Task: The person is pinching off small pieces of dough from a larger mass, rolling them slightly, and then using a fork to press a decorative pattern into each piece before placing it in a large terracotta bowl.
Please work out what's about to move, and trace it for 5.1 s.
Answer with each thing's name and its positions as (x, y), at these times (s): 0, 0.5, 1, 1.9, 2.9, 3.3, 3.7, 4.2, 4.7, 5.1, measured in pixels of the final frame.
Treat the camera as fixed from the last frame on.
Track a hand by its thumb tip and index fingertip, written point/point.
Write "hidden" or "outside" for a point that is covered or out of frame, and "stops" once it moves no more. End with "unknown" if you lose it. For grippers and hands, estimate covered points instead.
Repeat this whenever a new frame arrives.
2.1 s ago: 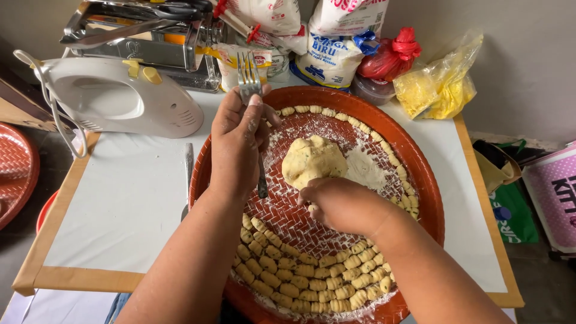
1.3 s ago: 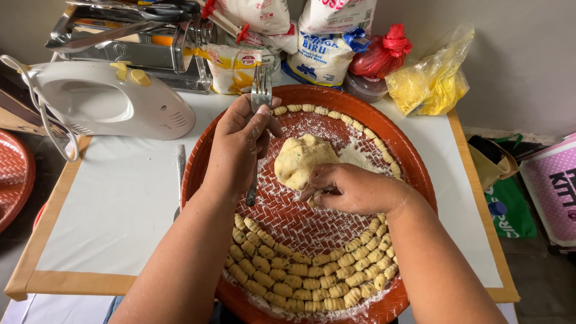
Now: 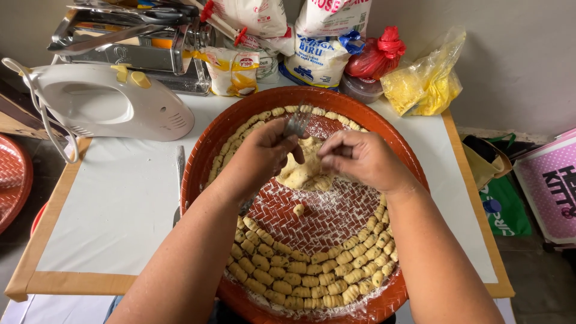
metal fork: (286, 140) (303, 156) (306, 154) (313, 156) hidden hidden hidden hidden hidden (308, 164)
small dough piece: (322, 158) (316, 142) (320, 145) (322, 145) (323, 140) (324, 144) (324, 147) (328, 151) (324, 149) (323, 143)
left hand: (292, 140)/(304, 135) (310, 162)/(320, 157) (317, 150)/(321, 163) (319, 154)/(326, 165) (326, 144)/(326, 163) (321, 159)/(319, 162) (319, 162)/(324, 166) (320, 163)/(326, 170) (320, 160)/(323, 171) (323, 141)/(334, 152)
right hand: (325, 163)/(320, 155) (322, 146)/(323, 142) (327, 146)/(331, 119) (324, 139)/(328, 106) (317, 149)/(335, 98) (324, 144)/(323, 103) (328, 135)/(326, 102) (344, 127)/(328, 103) (335, 134)/(329, 99) (328, 134)/(323, 101)

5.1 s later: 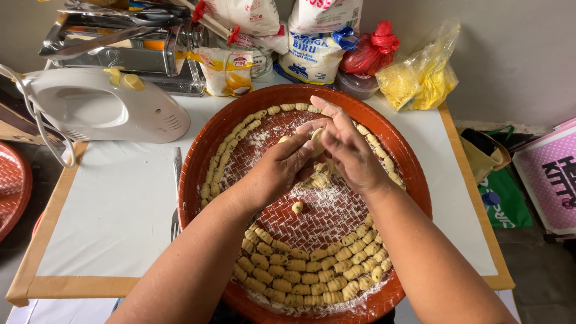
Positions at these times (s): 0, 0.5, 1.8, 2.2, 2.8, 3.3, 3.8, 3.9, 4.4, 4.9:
metal fork: (303, 162) (303, 160) (307, 152) (311, 152) (315, 155) (314, 156) (313, 153) (312, 153) (310, 150) (309, 149)
small dough piece: (318, 140) (316, 131) (323, 129) (325, 136) (329, 142) (329, 142) (326, 138) (326, 138) (325, 134) (325, 130)
left hand: (317, 138)/(329, 148) (308, 137)/(319, 156) (312, 154)/(324, 154) (314, 158)/(326, 141) (314, 162)/(327, 147) (314, 162)/(330, 147) (313, 160)/(327, 151) (311, 160)/(324, 157) stops
right hand: (322, 130)/(317, 98) (312, 141)/(310, 97) (316, 137)/(323, 93) (331, 126)/(334, 88) (340, 117)/(333, 89) (345, 115)/(332, 87) (339, 120)/(336, 90) (336, 121)/(334, 91) (338, 121)/(329, 89) (319, 138)/(325, 94)

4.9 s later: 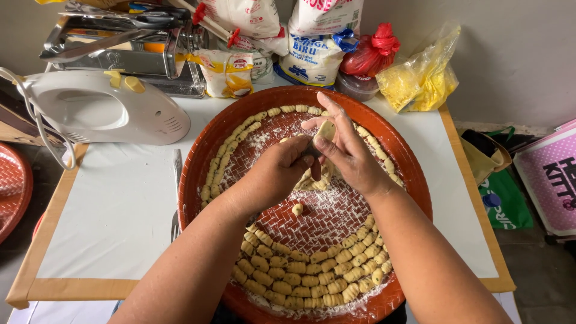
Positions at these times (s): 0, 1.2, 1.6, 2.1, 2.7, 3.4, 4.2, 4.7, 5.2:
right hand: (319, 141)/(325, 96) (312, 140)/(321, 129) (319, 133)/(324, 128) (323, 133)/(325, 129) (320, 133)/(324, 129) (321, 133)/(326, 124) (324, 133)/(331, 122) (326, 132)/(334, 121) (330, 125)/(337, 119)

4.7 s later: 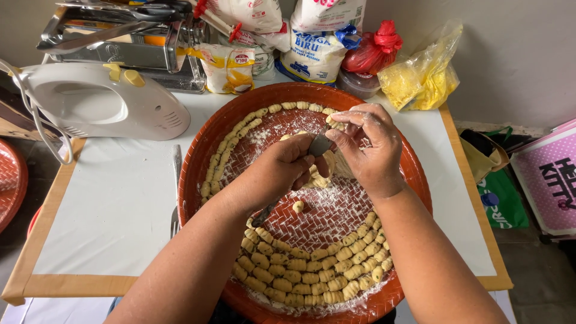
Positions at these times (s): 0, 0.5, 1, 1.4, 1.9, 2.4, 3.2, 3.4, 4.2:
metal fork: (314, 151) (314, 151) (315, 154) (314, 153) (314, 154) (314, 156) (315, 158) (315, 158) (331, 177)
left hand: (307, 160)/(326, 152) (308, 162)/(327, 158) (310, 162)/(329, 163) (310, 161)/(329, 158) (307, 161)/(327, 156) (310, 161)/(329, 157) (313, 161)/(329, 165) (313, 162)/(330, 165) (323, 178)/(345, 176)
right hand: (329, 128)/(336, 117) (332, 122)/(339, 115) (334, 124)/(343, 115) (329, 133)/(341, 108) (338, 120)/(341, 111) (337, 120)/(340, 109) (338, 131)/(336, 106) (338, 128)/(333, 113) (345, 113)/(339, 109)

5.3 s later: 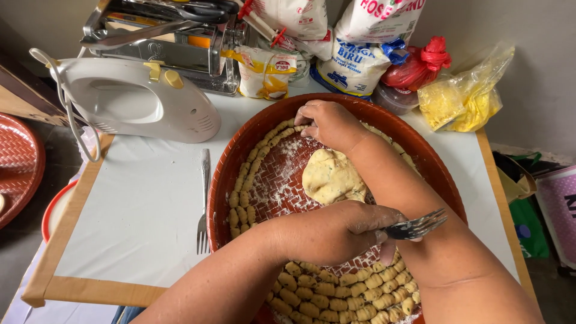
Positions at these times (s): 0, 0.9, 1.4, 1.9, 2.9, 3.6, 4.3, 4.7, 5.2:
metal fork: (389, 232) (384, 212) (326, 144) (326, 148) (342, 163) (347, 167) (353, 170) stops
small dough piece: hidden hidden (332, 229) (407, 146) (368, 157) (374, 163) (375, 162) (376, 155) (376, 155)
left hand: (378, 238)/(384, 254) (367, 211)/(390, 207) (329, 139)/(341, 116) (329, 143)/(344, 136) (360, 157)/(359, 168) (372, 169)/(367, 179) (363, 174)/(366, 180) (364, 157)/(367, 173) (360, 157)/(364, 174)
right hand: (300, 131)/(299, 125) (337, 116)/(334, 117) (333, 233)/(326, 223) (403, 153)/(400, 128) (368, 150)/(370, 149) (366, 154)/(373, 123) (376, 140)/(374, 116) (367, 154)/(379, 107) (363, 166)/(377, 107)

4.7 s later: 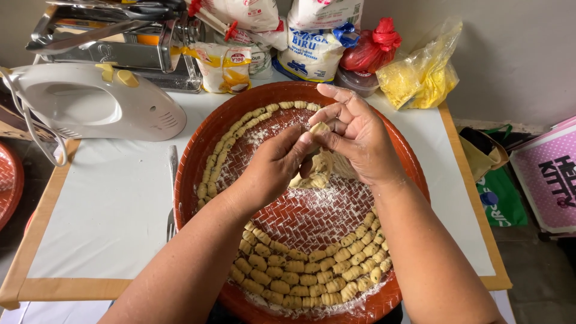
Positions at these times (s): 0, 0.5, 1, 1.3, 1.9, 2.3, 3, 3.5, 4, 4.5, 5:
small dough piece: (319, 131) (318, 131) (318, 137) (322, 138) (325, 141) (326, 142) (323, 128) (323, 127) (324, 130) (326, 128) (329, 137)
left hand: (311, 136)/(319, 151) (308, 136)/(316, 152) (312, 153)/(320, 155) (313, 154)/(319, 154) (313, 156)/(322, 158) (312, 155)/(323, 154) (313, 152)/(324, 151) (303, 154)/(320, 147) (304, 155)/(320, 147) (306, 155)/(321, 147) (316, 161)/(326, 150)
right hand: (314, 132)/(323, 87) (311, 144)/(321, 87) (325, 129)/(333, 82) (317, 133)/(328, 84) (331, 120)/(334, 84) (332, 118)/(333, 85) (311, 147)/(329, 83) (329, 131)/(328, 80) (329, 127)/(327, 82) (322, 131)/(328, 81) (327, 125)/(333, 79)

